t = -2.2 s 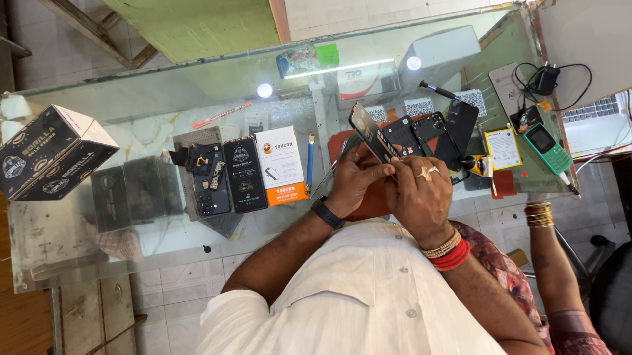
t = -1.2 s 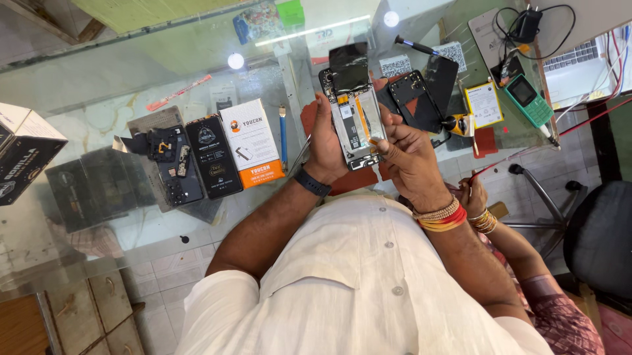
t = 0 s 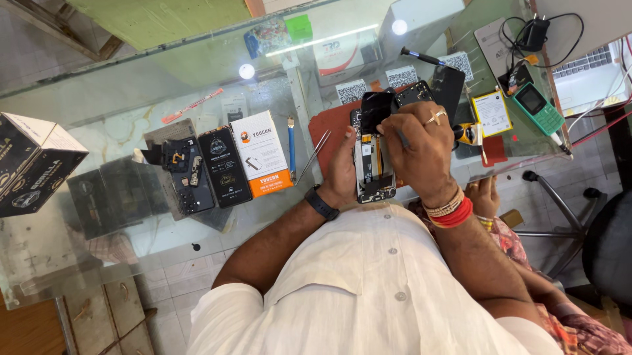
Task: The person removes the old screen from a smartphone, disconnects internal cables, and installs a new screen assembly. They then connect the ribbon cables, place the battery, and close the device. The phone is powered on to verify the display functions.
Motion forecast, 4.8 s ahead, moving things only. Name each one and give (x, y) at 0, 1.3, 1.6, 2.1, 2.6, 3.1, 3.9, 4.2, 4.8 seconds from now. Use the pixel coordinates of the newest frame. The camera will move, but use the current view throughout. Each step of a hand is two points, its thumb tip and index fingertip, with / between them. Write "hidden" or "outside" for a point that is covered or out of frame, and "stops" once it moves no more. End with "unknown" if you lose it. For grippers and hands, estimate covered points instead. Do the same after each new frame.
opened smartphone with black foil flap: (372, 153) (355, 132) (352, 133) (354, 136) (355, 136) (359, 140) (357, 140) (359, 148) (359, 150)
left hand: (346, 129)/(387, 132) (326, 119)/(372, 106) (327, 122)/(370, 109) (331, 122)/(371, 110) (333, 123)/(372, 111) (338, 127)/(375, 116) (338, 134)/(372, 117) (340, 126)/(373, 114) (337, 127)/(370, 113)
right hand: (384, 127)/(389, 124) (359, 143)/(362, 129) (358, 146)/(354, 130) (359, 147)/(353, 130) (360, 148)/(354, 133) (362, 151)/(358, 136) (355, 150)/(355, 138) (364, 144)/(359, 136) (359, 152)/(360, 136)

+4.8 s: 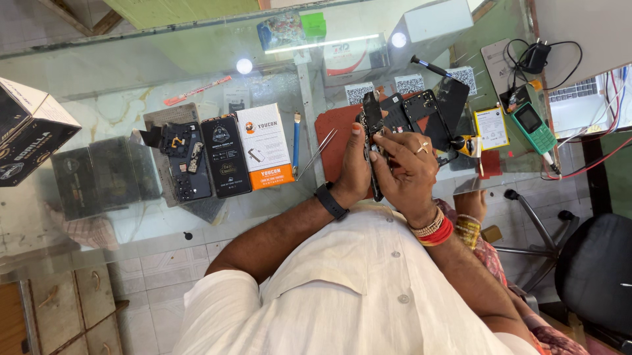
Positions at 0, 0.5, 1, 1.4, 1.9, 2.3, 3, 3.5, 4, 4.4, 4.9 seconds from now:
opened smartphone with black foil flap: (372, 151) (372, 152) (372, 152) (374, 151) (375, 153) (377, 151) (375, 157) (371, 148) (356, 130) (356, 130) (369, 120)
left hand: (351, 126)/(384, 116) (353, 128)/(383, 116) (356, 127)/(384, 119) (356, 127)/(383, 117) (355, 130)/(384, 120) (355, 126)/(388, 116) (352, 128)/(386, 121) (338, 118)/(380, 110) (315, 92)/(377, 81) (315, 92)/(380, 82) (337, 104)/(396, 87)
right hand: (375, 153)/(378, 137) (378, 153)/(377, 138) (379, 153)/(377, 140) (378, 152)/(377, 139) (377, 149)/(375, 140) (384, 145)/(380, 136) (379, 151)/(375, 141) (391, 148)/(385, 132) (385, 174)/(386, 158) (379, 184)/(380, 172) (394, 169)/(388, 166)

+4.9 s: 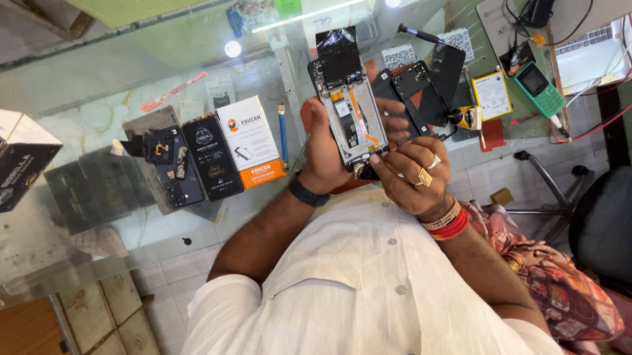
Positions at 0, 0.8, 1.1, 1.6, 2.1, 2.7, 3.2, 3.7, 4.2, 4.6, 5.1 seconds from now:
opened smartphone with black foil flap: (347, 111) (369, 105) (370, 105) (365, 105) (370, 108) (376, 109) (377, 110) (375, 109) (374, 111) (374, 108) (372, 104)
left hand: (308, 100)/(373, 71) (361, 130)/(399, 129) (365, 132)/(403, 128) (372, 157)/(396, 115) (375, 155)/(395, 129) (375, 158)/(392, 138) (379, 154)/(393, 139) (376, 149)/(389, 128) (369, 144)/(377, 133) (367, 135)/(381, 125) (364, 132)/(378, 128)
right hand: (379, 160)/(372, 159) (384, 162)/(378, 154) (377, 164)/(373, 154) (399, 161)/(397, 162) (406, 143)/(416, 150) (409, 144)/(415, 153) (407, 152)/(416, 159) (403, 162)/(395, 151) (401, 161)/(390, 149) (390, 167)/(387, 150) (389, 157)/(384, 148)

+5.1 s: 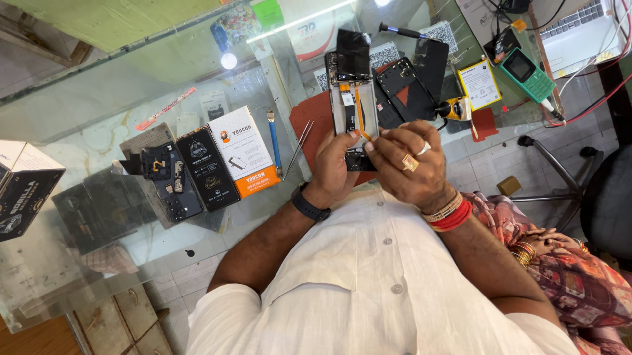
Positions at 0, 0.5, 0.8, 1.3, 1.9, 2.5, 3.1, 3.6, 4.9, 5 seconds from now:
opened smartphone with black foil flap: (354, 106) (350, 108) (351, 106) (348, 108) (355, 104) (373, 107) (378, 100) (371, 115) (365, 128) (367, 128)
left hand: (351, 133)/(364, 127) (351, 131)/(365, 120) (352, 132)/(369, 118) (353, 129)/(370, 118) (354, 137)/(391, 131) (372, 137)/(365, 106) (364, 112)/(365, 83) (317, 91)/(379, 57) (324, 115)/(370, 81) (325, 115)/(371, 83)
right hand: (373, 156)/(367, 148) (378, 155)/(370, 143) (375, 157)/(369, 149) (383, 154)/(376, 144) (389, 153)/(413, 114) (397, 116)/(397, 113) (412, 112)/(406, 111) (405, 122)/(401, 118) (368, 179)/(362, 130) (368, 179)/(363, 131)

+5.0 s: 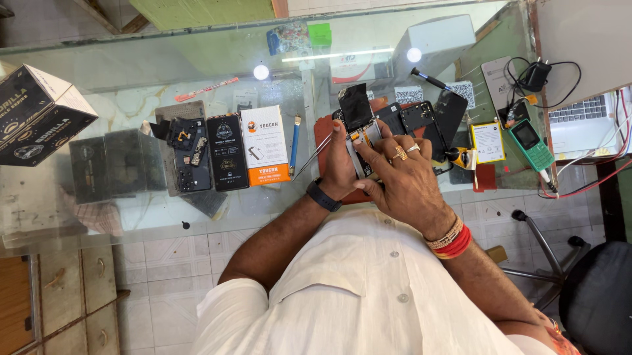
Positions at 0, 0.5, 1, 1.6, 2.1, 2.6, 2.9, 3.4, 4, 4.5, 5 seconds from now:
opened smartphone with black foil flap: (361, 144) (355, 150) (382, 153) (433, 158) (433, 151) (408, 162) (410, 160) (415, 145) (415, 133) (403, 142) (398, 145)
yellow-edged phone battery: (487, 142) (487, 142) (487, 142) (487, 142) (487, 142) (487, 142) (484, 140) (488, 138) (448, 130) (393, 149) (389, 150)
left hand: (329, 123)/(374, 108) (323, 121)/(381, 141) (349, 131)/(406, 147) (402, 142)/(442, 117) (396, 134)/(438, 99) (371, 152)/(406, 110) (372, 142)/(413, 104) (374, 130)/(419, 87) (378, 117)/(422, 80) (363, 124)/(407, 89) (360, 125)/(408, 90)
right hand: (351, 185)/(356, 142) (343, 196)/(352, 148) (371, 198)/(380, 151) (435, 208)/(441, 156) (457, 230)/(457, 193) (517, 157)/(546, 149) (503, 156)/(534, 145) (497, 154)/(533, 140) (484, 131)/(490, 115) (423, 146)/(419, 135) (417, 148)/(421, 129)

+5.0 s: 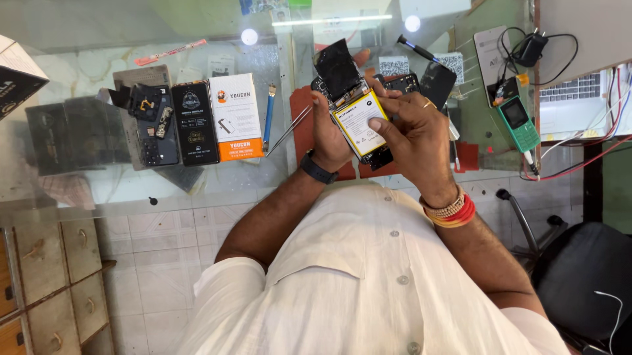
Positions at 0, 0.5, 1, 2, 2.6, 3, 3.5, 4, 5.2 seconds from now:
opened smartphone with black foil flap: (353, 118) (350, 114) (350, 115) (358, 120) (361, 124) (364, 124) (354, 115) (348, 101) (361, 126)
yellow-edged phone battery: (361, 124) (358, 119) (358, 122) (362, 129) (367, 132) (369, 133) (360, 122) (353, 107) hidden
left hand: (307, 94)/(366, 55) (302, 87)/(365, 45) (307, 89)/(367, 55) (321, 91)/(376, 64) (326, 92)/(371, 68) (328, 95)/(373, 70) (316, 85)/(357, 63) (306, 79)/(341, 57) (359, 105)/(353, 100)
right hand: (371, 122)/(376, 100) (365, 117)/(374, 94) (369, 111)/(370, 85) (376, 108)/(368, 88) (378, 104)/(373, 91) (378, 103)/(372, 92) (369, 102)/(362, 80) (361, 129)/(362, 100) (373, 124)/(372, 124)

